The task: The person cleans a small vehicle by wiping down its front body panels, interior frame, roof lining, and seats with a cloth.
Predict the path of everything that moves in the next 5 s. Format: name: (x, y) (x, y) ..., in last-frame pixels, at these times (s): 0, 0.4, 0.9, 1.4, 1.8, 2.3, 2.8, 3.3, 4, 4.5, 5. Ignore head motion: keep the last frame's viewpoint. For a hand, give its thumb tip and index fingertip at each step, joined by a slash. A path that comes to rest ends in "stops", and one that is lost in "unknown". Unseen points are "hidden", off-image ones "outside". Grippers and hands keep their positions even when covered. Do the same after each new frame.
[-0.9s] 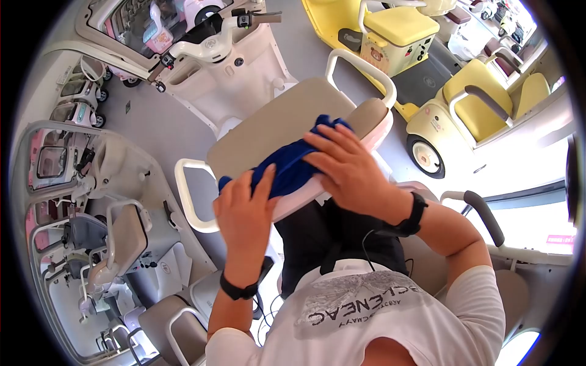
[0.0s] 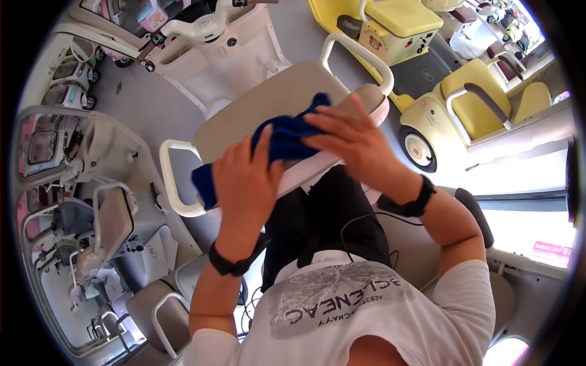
blue cleaning cloth: (279, 142) (332, 112) (277, 149) (230, 183) (255, 191) (299, 147) (323, 115) (321, 119) (209, 183) (240, 203) (299, 176)
left hand: (275, 161)/(267, 129) (333, 137)/(331, 101) (260, 180)/(256, 149) (220, 223)/(212, 205) (252, 220)/(257, 209) (309, 181)/(317, 148) (339, 122)/(318, 91) (326, 124)/(305, 114) (201, 181)/(205, 173) (240, 231)/(228, 215) (293, 192)/(298, 184)
right hand: (335, 146)/(311, 140) (378, 106)/(366, 96) (317, 168)/(307, 149) (271, 204)/(257, 199) (312, 201)/(306, 194) (365, 151)/(363, 146) (364, 98)/(361, 85) (343, 96)/(340, 88) (237, 172)/(246, 163) (286, 217)/(273, 217) (346, 176)/(338, 175)

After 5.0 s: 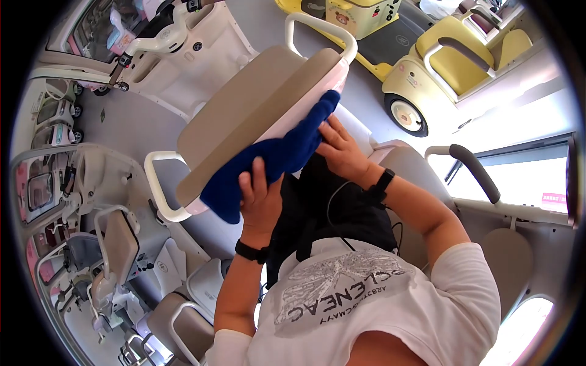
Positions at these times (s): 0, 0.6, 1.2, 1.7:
blue cleaning cloth: (270, 157) (314, 119) (255, 188) (215, 221)
left hand: (269, 175)/(271, 166) (332, 132)/(337, 109) (270, 190)/(274, 171) (212, 227)/(211, 221)
right hand: (320, 148)/(311, 149) (335, 114)/(342, 89) (280, 189)/(270, 175) (240, 240)/(231, 233)

